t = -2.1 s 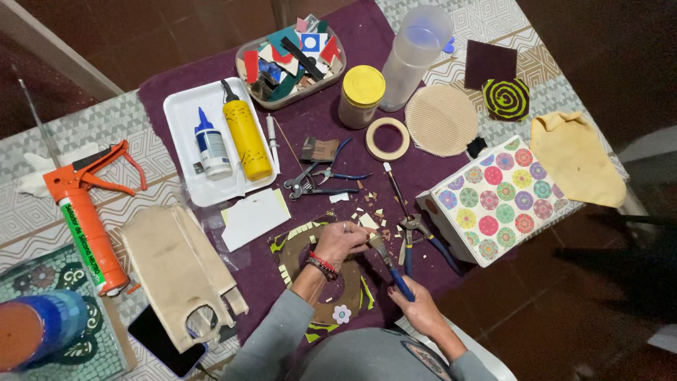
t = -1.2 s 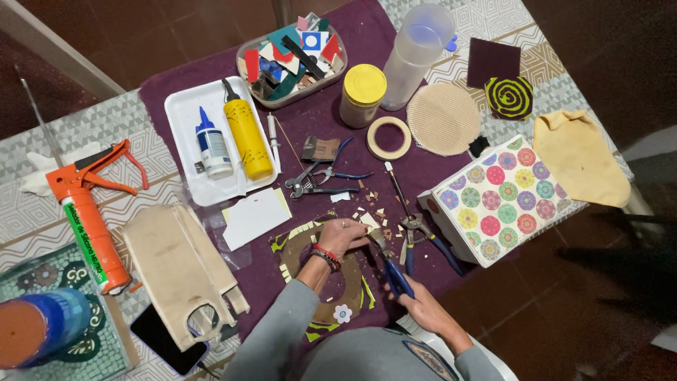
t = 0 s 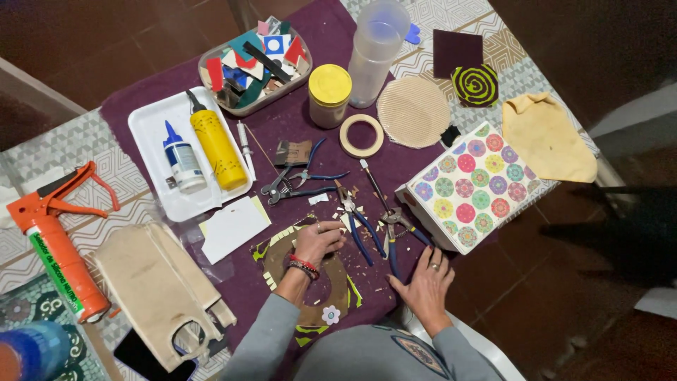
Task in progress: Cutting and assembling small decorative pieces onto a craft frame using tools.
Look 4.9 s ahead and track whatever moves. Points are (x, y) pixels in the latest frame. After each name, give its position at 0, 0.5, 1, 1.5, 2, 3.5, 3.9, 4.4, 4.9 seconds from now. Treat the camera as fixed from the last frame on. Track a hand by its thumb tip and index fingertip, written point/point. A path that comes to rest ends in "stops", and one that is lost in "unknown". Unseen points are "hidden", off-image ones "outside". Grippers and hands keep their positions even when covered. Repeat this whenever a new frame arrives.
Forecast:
tile nippers with blue and yellow handles: (402, 232) (411, 241) (409, 237) (383, 254) (381, 254) (399, 248) stops
small cream tile piece: (340, 226) (339, 226) (338, 227) (346, 231) (347, 231) (344, 225) (353, 228) stops
left hand: (339, 236)/(340, 226) (338, 238)/(340, 227) (335, 234)/(336, 225) (341, 233)/(343, 225) (343, 232)/(345, 226) (341, 227)/(341, 219) (346, 230)/(346, 221) (349, 233)/(351, 223) (351, 234)/(354, 225)
right hand: (390, 278)/(428, 249) (412, 274)/(434, 251) (415, 272)/(420, 248) (401, 273)/(392, 248) (400, 276)/(387, 251) (418, 275)/(406, 242) (415, 273)/(405, 242) (414, 269)/(405, 241) (416, 269)/(407, 246)

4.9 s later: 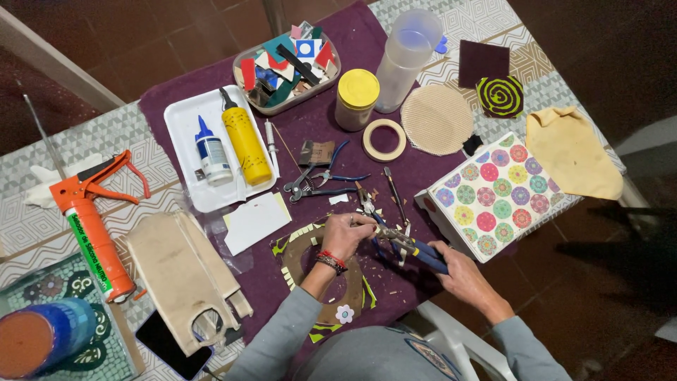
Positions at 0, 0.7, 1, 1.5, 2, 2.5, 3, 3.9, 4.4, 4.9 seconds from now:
small cream tile piece: (377, 228) (376, 226) (376, 226) (377, 227) (377, 225) (377, 227) (379, 226) (335, 254) (343, 249) (339, 248)
left hand: (372, 232)/(375, 224) (371, 229)/(375, 222) (368, 228)/(370, 219) (371, 229)/(372, 219) (373, 231)/(376, 223) (373, 232)/(376, 224) (375, 232)/(378, 222) (331, 256)/(329, 250) (341, 252)/(340, 250) (328, 267)/(331, 263)
right hand: (434, 272)/(427, 248) (436, 273)/(429, 251) (433, 273)/(427, 254) (429, 267)/(421, 248) (428, 274)/(421, 249) (429, 274)/(422, 251) (429, 275)/(423, 257) (403, 271)/(439, 243) (389, 277)/(385, 261) (356, 262)/(355, 257)

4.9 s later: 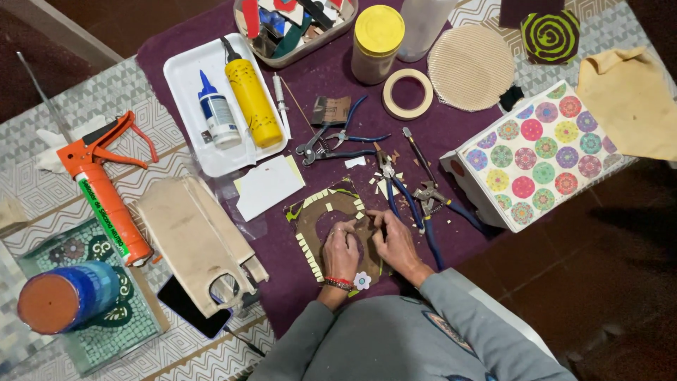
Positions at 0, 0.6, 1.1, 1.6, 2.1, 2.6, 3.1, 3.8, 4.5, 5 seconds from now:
left hand: (348, 235)/(351, 231) (353, 240)/(358, 235) (355, 245)/(360, 234) (353, 246)/(355, 232) (352, 247)/(355, 224) (353, 247)/(356, 225) (355, 246)/(358, 231) (354, 248)/(355, 219) (283, 214)/(283, 201) (281, 192)/(276, 181)
right hand: (378, 232)/(378, 226) (382, 236)/(380, 231) (384, 235)/(380, 229) (382, 234)/(378, 228) (378, 234)/(372, 227) (378, 234)/(373, 227) (378, 233)/(372, 224) (376, 234)/(370, 223) (394, 213)/(390, 204) (405, 202)/(396, 197)

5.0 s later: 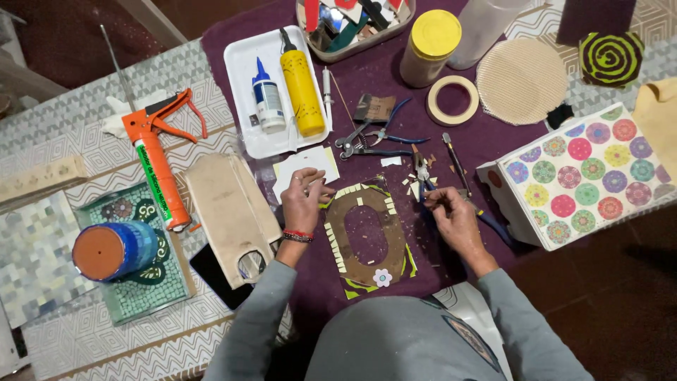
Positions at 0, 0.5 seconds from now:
left hand: (319, 181)/(315, 170) (339, 151)/(356, 138)

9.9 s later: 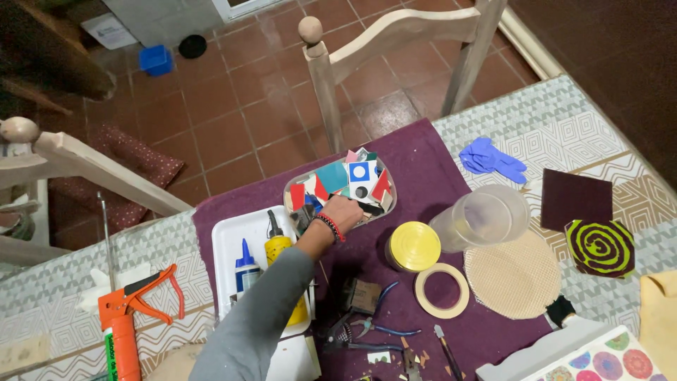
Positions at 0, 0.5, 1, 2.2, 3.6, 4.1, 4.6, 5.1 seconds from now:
blue-handled pliers: (411, 370) (411, 370) (411, 370) (442, 350) stops
pen-shaped glass cutter: (449, 352) (449, 352) (449, 352) (449, 352) outside outside outside outside
cream square tile piece: hidden hidden (385, 306) hidden outside outside stops
long black tile strip: (365, 206) (364, 205) (356, 187) stops
left hand: (353, 212)/(351, 218) (359, 214)/(354, 218) (375, 310)/(377, 308) outside outside outside outside outside

